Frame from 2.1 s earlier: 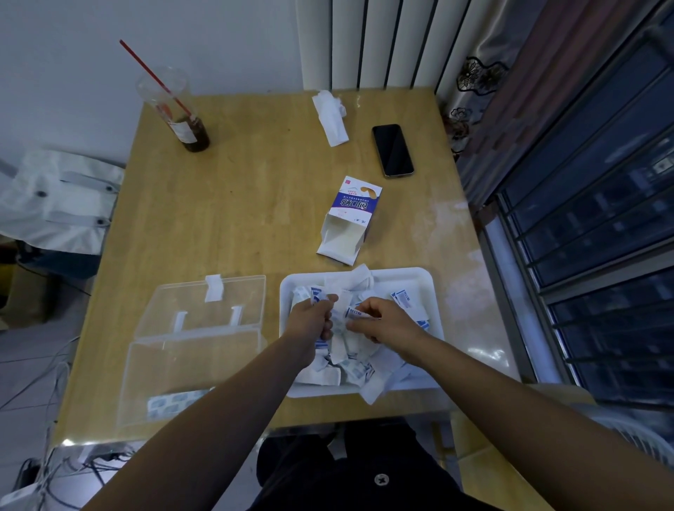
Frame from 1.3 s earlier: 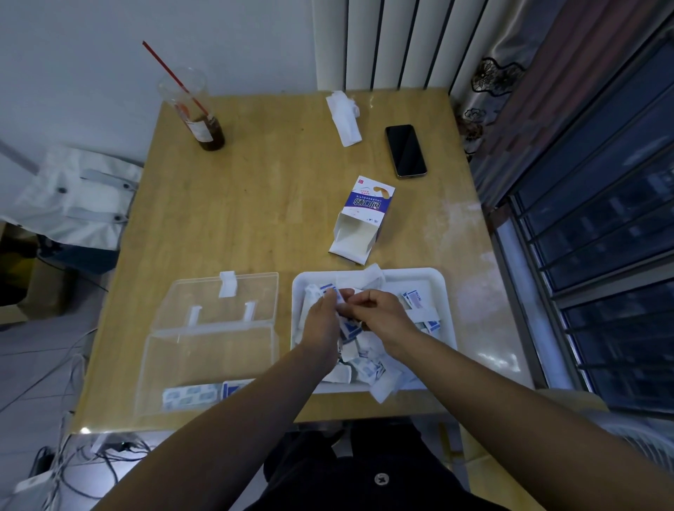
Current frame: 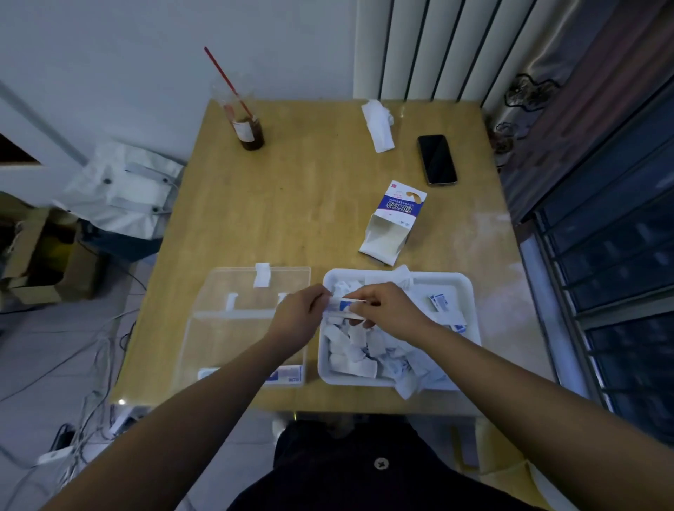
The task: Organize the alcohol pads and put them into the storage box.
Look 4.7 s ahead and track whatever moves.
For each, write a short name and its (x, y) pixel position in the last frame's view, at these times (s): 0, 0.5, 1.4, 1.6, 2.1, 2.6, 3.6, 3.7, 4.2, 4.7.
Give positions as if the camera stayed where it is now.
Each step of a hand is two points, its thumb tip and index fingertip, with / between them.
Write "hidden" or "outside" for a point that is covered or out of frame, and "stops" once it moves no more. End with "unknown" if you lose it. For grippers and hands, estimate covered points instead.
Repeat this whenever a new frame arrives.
small stack of blue-and-white pads: (340, 307) (261, 342) (254, 376) (273, 376) stops
small stack of blue-and-white pads: hidden hidden hidden hidden hidden hidden (400, 301) (396, 297) (390, 293) (377, 315)
left hand: (322, 295)/(325, 307) (243, 332)/(245, 350) (234, 360)/(239, 357) (239, 329)/(249, 337) (373, 328)/(390, 303) (389, 329)/(406, 319) (406, 292)/(417, 301) (397, 297)/(409, 303) (387, 282)/(400, 280) (374, 301)/(390, 308)
right hand: (353, 301)/(343, 299) (277, 333)/(271, 331) (272, 365)/(270, 363) (272, 317)/(263, 322) (436, 309)/(439, 302) (428, 308)/(451, 296) (405, 303)/(406, 304) (405, 300)/(405, 299) (407, 290)/(409, 300) (427, 310)/(435, 320)

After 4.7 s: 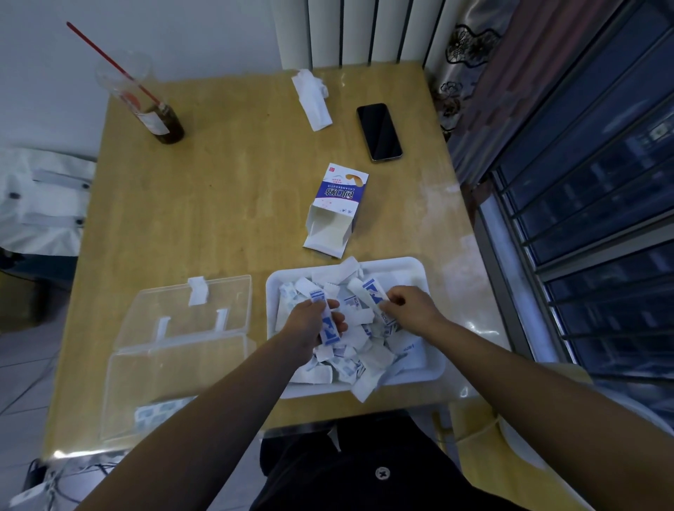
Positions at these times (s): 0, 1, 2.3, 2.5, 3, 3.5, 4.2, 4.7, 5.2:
small stack of blue-and-white pads: (325, 317) (337, 300) (335, 309) (334, 310) (263, 318) (209, 386) (227, 403) (223, 406) hidden
left hand: (321, 303)/(337, 309) (347, 290)/(347, 295) (332, 295)/(348, 295) (322, 303)/(329, 304) (249, 310)/(258, 321) (192, 372)/(198, 368) (217, 391)/(229, 385) (265, 313)/(276, 309) (313, 320)/(318, 319)
right hand: (380, 302)/(389, 311) (347, 298)/(373, 305) (331, 323)/(337, 325) (342, 320)/(349, 325) (272, 319)/(280, 329) (215, 361)/(210, 358) (245, 349)/(237, 343) (351, 293)/(351, 289) (365, 296)/(380, 300)

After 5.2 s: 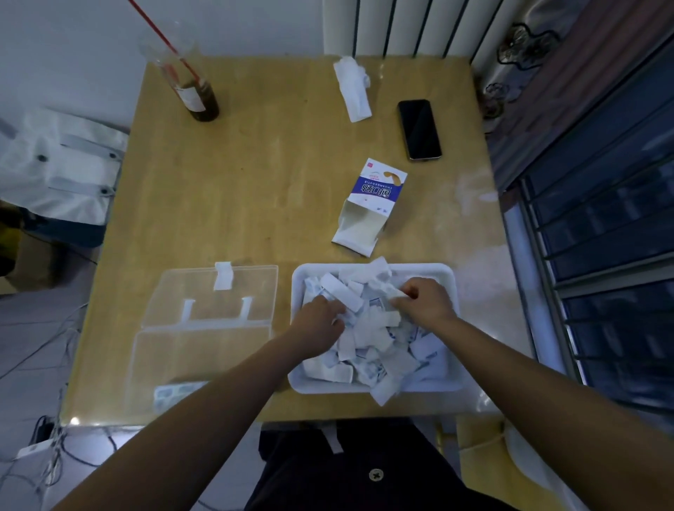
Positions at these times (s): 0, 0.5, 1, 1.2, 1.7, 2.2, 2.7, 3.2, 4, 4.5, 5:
stack of pale patterned pads: (388, 291) (378, 281) (374, 294) (349, 300) (320, 311) (336, 301) (338, 300) (338, 304) (334, 307) (330, 311) (344, 310)
left hand: (337, 318)/(341, 316) (372, 290)/(372, 293) (360, 283)/(376, 290) (344, 289)/(358, 289) (318, 300)/(332, 301) (349, 296)/(348, 295) (347, 295)/(346, 301) (351, 300)/(344, 307) (341, 299)/(334, 308) (350, 294)/(349, 300) (341, 285)/(358, 300)
right hand: (391, 299)/(408, 305) (375, 287)/(384, 280) (367, 306)/(384, 311) (360, 294)/(368, 300) (368, 276)/(370, 282) (370, 308)/(363, 305) (351, 300)/(362, 304) (348, 307)/(362, 310) (371, 299)/(389, 312) (344, 308)/(357, 318) (345, 320)/(353, 307)

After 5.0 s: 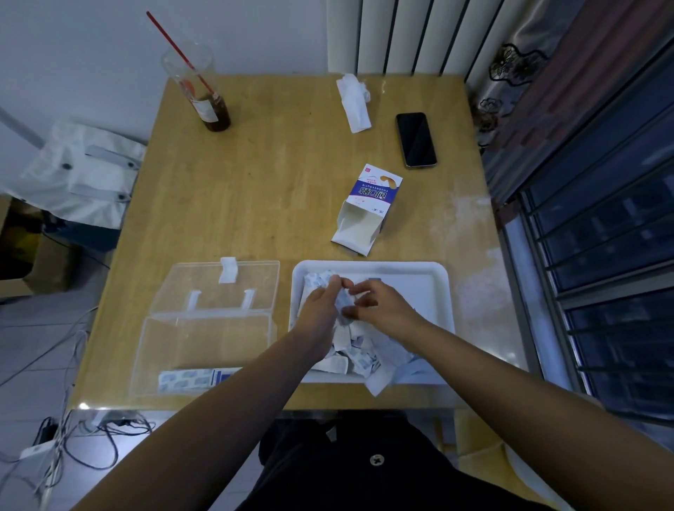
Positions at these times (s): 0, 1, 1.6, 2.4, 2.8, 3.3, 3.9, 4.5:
stack of pale patterned pads: (339, 298) (301, 301) (173, 367) (200, 378) (193, 378) (184, 378) stops
small stack of blue-and-white pads: hidden hidden hidden hidden hidden (371, 280) (392, 270) (413, 267)
left hand: (337, 277)/(352, 290) (289, 293)/(286, 299) (142, 332)/(156, 328) (179, 370)/(197, 363) (254, 314)/(251, 326) (337, 324)/(345, 305) (377, 297)/(378, 297) (367, 296)/(366, 291)
right hand: (340, 310)/(348, 299) (318, 294)/(325, 313) (195, 354)/(192, 352) (205, 340)/(201, 343) (357, 295)/(366, 287) (369, 290)/(382, 304) (390, 270)/(389, 272) (413, 265)/(412, 270)

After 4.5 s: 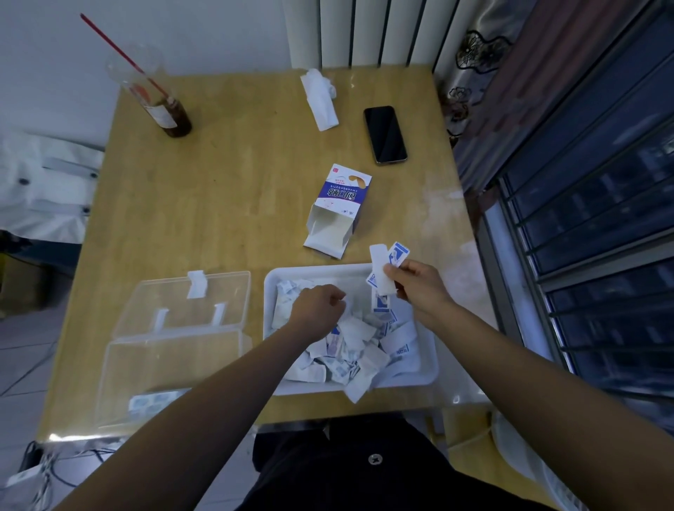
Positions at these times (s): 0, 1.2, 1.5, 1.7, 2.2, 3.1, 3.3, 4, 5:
small stack of blue-and-white pads: (385, 269) (345, 297) (351, 287) (350, 291) (344, 298) (329, 309) (289, 319) (214, 371) (214, 371)
left hand: (341, 301)/(340, 296) (343, 304)/(365, 302) (331, 311)/(354, 312) (340, 310)/(357, 312) (339, 294)/(347, 296) (318, 313)/(324, 328) (272, 319)/(277, 336) (205, 357)/(208, 361) (288, 327)/(295, 326)
right hand: (386, 267)/(385, 272) (351, 283)/(350, 291) (358, 276)/(360, 287) (357, 278)/(354, 282) (350, 293)/(362, 298) (337, 293)/(331, 301) (300, 311)/(285, 315) (237, 331)/(233, 325) (337, 324)/(360, 299)

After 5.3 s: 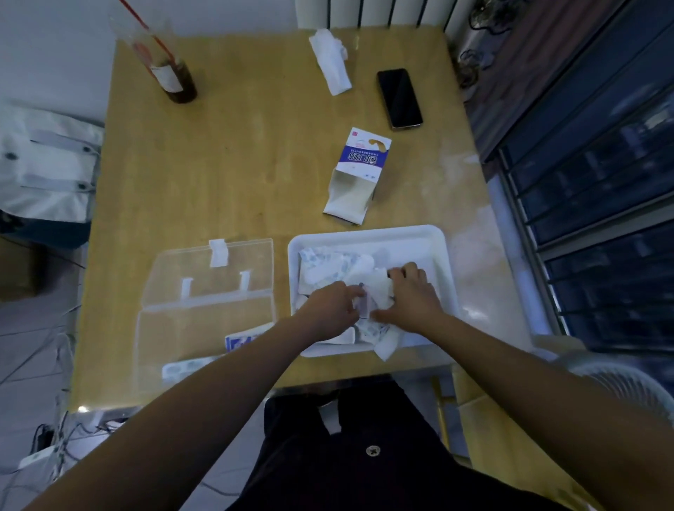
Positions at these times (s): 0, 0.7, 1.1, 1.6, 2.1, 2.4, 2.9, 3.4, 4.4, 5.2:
loose bunch of white and blue pads: hidden hidden hidden (363, 262) (362, 255) (377, 254) (388, 257) (389, 258) (376, 260) (370, 263)
single white and blue pad: hidden hidden hidden hidden hidden (328, 251) (342, 262) (347, 274) (355, 267) (339, 266)
left hand: (355, 306)/(363, 292) (353, 297)/(351, 286) (363, 280)/(370, 256) (342, 288)/(342, 267) (339, 288)/(336, 265) (350, 260)/(345, 268) (344, 267)/(355, 254) (346, 258)/(366, 259) (368, 264)/(371, 267) (348, 262)/(353, 263)
right hand: (371, 314)/(390, 278) (390, 276)/(404, 269) (397, 259)/(404, 226) (349, 281)/(373, 263) (357, 269)/(365, 272) (380, 257)/(379, 255) (382, 245)/(378, 245) (382, 247)/(379, 249) (375, 256)/(374, 261) (373, 265)/(376, 269)

